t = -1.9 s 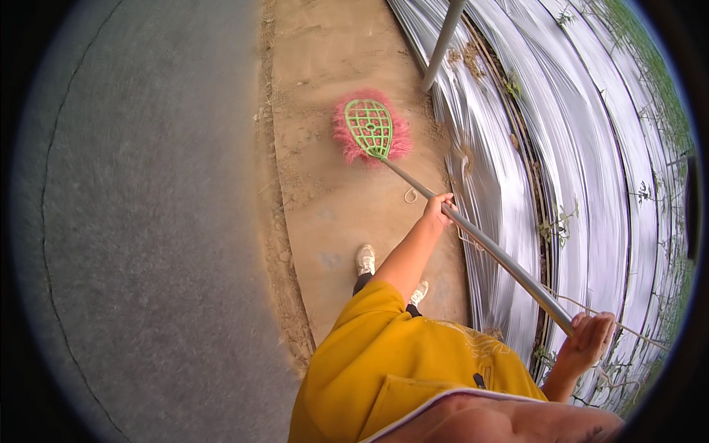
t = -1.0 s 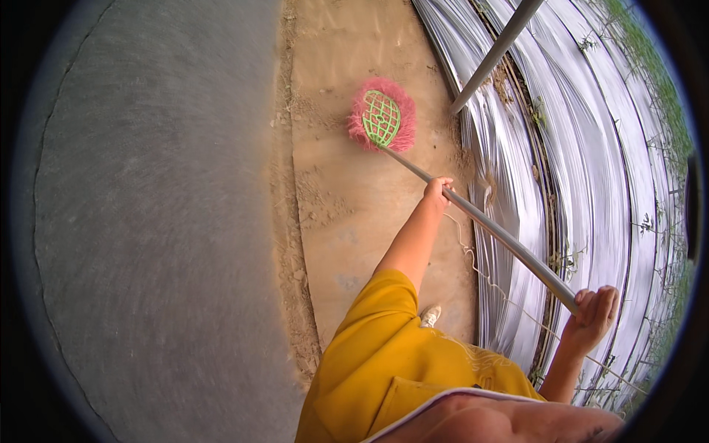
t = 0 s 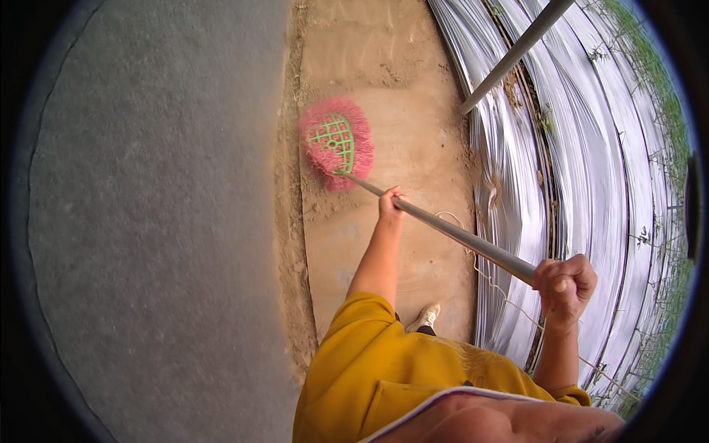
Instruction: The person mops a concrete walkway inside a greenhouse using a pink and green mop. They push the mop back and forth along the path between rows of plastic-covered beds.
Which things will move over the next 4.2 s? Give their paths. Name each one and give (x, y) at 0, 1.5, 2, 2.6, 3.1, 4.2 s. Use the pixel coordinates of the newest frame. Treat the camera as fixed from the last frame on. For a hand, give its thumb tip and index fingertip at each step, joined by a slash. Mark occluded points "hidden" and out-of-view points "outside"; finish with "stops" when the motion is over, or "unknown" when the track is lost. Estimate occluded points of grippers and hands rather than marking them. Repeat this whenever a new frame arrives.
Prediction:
pink and green mop with metal handle: (337, 142) (398, 266) (338, 298) (314, 265) (339, 271) (351, 318)
left hand: (397, 185)/(394, 192) (476, 288)/(471, 294) (454, 290)/(449, 297) (420, 270)/(415, 277) (409, 273)/(403, 279) (452, 306)/(449, 311)
right hand: (563, 278)/(562, 283) (616, 394)/(607, 396) (611, 400)/(603, 399) (594, 368)/(587, 373) (567, 372)/(562, 373) (589, 426)/(588, 427)

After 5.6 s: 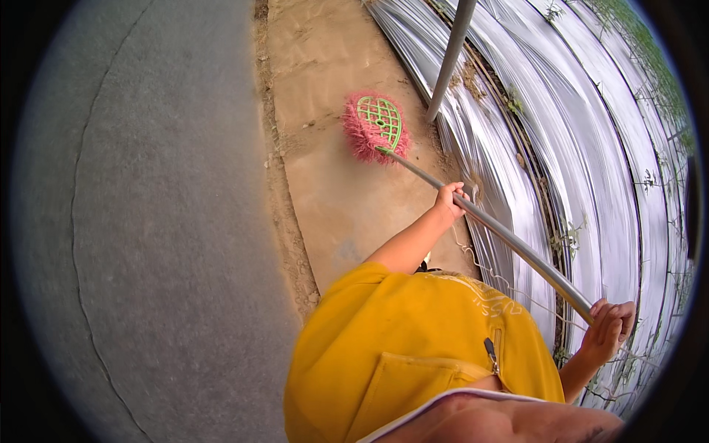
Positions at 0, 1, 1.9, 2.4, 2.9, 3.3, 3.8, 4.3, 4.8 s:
pink and green mop with metal handle: (377, 126) (254, 91) (267, 84) (250, 110) (249, 124) (249, 92) (345, 54) (290, 58) (377, 34)
left hand: (460, 181)/(453, 189) (363, 120)/(361, 126) (379, 115)/(375, 121) (328, 154)/(325, 159) (330, 166)/(325, 171) (368, 117)/(363, 123) (429, 116)/(424, 118) (383, 119)/(379, 122) (438, 108)/(432, 109)
right hand: (620, 319)/(613, 317) (517, 54)/(516, 76) (469, 19)/(498, 62) (338, 101)/(358, 104) (368, 80)/(385, 91) (542, 72)/(531, 58) (556, 85)/(530, 72) (536, 105)/(526, 98) (540, 60)/(524, 53)

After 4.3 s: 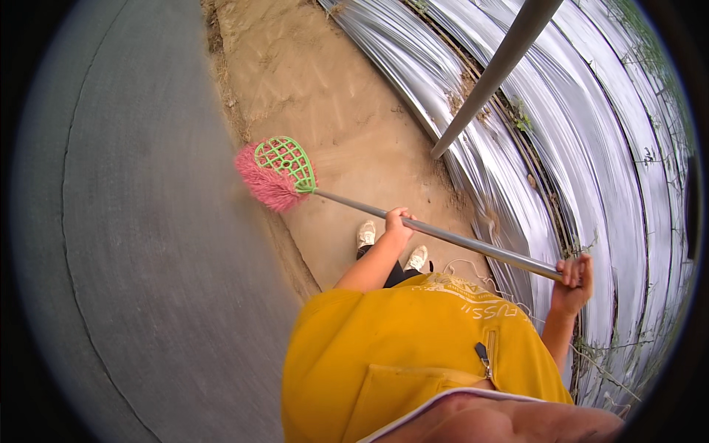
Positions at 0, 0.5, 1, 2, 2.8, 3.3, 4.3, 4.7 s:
pink and green mop with metal handle: (279, 171) (384, 102) (356, 79) (290, 123) (235, 156) (261, 91) (198, 73) (235, 47)
left hand: (404, 207)/(400, 210) (466, 187)/(460, 190) (453, 168)/(448, 170) (387, 184)/(383, 187) (348, 186)/(344, 191) (393, 127)/(390, 134) (303, 87)/(300, 93) (327, 59)/(324, 63)
right hand: (592, 262)/(585, 257) (620, 296)/(611, 284) (624, 284)/(614, 277) (570, 153)/(558, 158) (499, 53)/(482, 62) (617, 80)/(602, 85) outside outside

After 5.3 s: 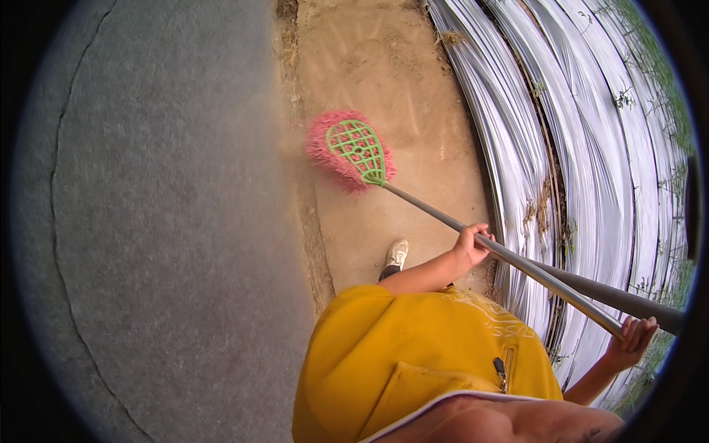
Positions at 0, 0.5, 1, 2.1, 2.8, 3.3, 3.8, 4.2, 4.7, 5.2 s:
pink and green mop with metal handle: (351, 150) (319, 181) (472, 178) (492, 115) (485, 84) (501, 43) (464, 6) (451, 6) outside outside
left hand: (482, 225)/(477, 230) (441, 242)/(437, 246) (496, 263)/(491, 265) (490, 206)/(486, 206) (490, 171)/(484, 170) (523, 142)/(518, 142) (504, 108)/(499, 107) (476, 84)/(471, 84) (465, 64)/(460, 65) (444, 77)/(442, 80)
right hand: (655, 328)/(647, 330) (610, 308)/(603, 309) (591, 389)/(586, 388) (590, 316)/(585, 312) (601, 256)/(595, 257) (642, 229)/(637, 229) (636, 178)/(631, 176) (600, 115)/(594, 115) (576, 64)/(573, 66) (580, 107)/(577, 105)

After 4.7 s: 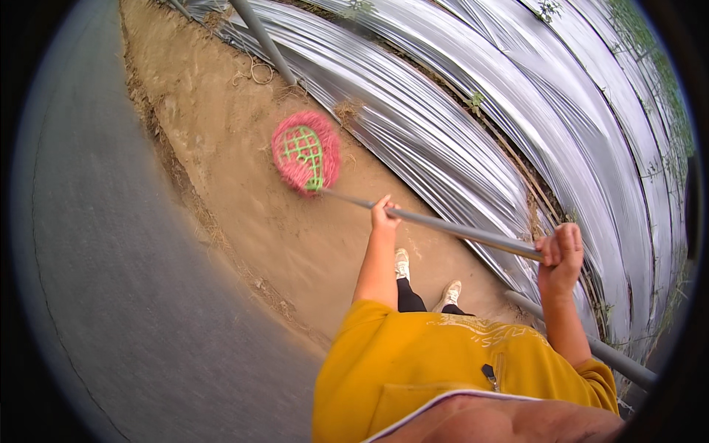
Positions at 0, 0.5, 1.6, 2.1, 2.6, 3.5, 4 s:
pink and green mop with metal handle: (306, 153) (254, 259) (272, 293) (275, 272) (273, 261) (240, 340) (262, 329)
left hand: (388, 194)/(385, 202) (378, 245)/(378, 252) (416, 256)/(414, 266) (393, 259)/(391, 267) (376, 252)/(376, 260) (337, 292)/(338, 300) (360, 284)/(361, 292)
right hand: (569, 227)/(562, 237) (569, 274)/(564, 265) (617, 333)/(606, 341) (578, 311)/(566, 316) (552, 297)/(540, 303) (495, 299)/(486, 306) (514, 362)/(506, 368)

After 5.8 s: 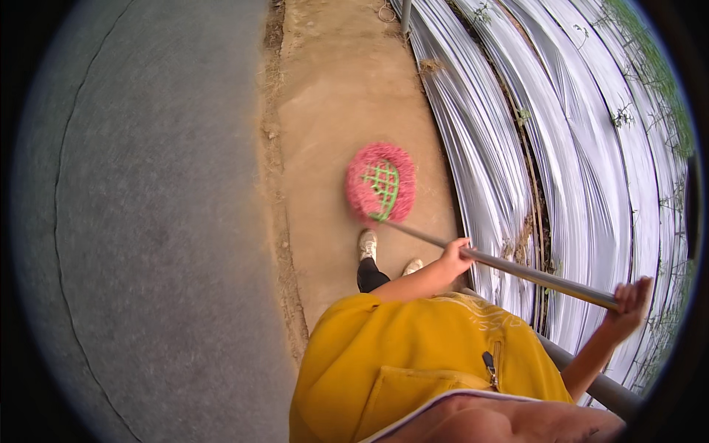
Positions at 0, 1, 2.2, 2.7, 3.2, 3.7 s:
pink and green mop with metal handle: (380, 184) (348, 105) (283, 50) (346, 36) outside outside
left hand: (468, 235)/(463, 240) (420, 191)/(412, 194) (386, 110)/(381, 116) (441, 96)/(439, 99) (381, 91)/(380, 92) outside
right hand: (652, 291)/(645, 285) (600, 239)/(587, 235) (533, 127)/(525, 126) (505, 72)/(503, 70) (501, 17)/(497, 19) outside

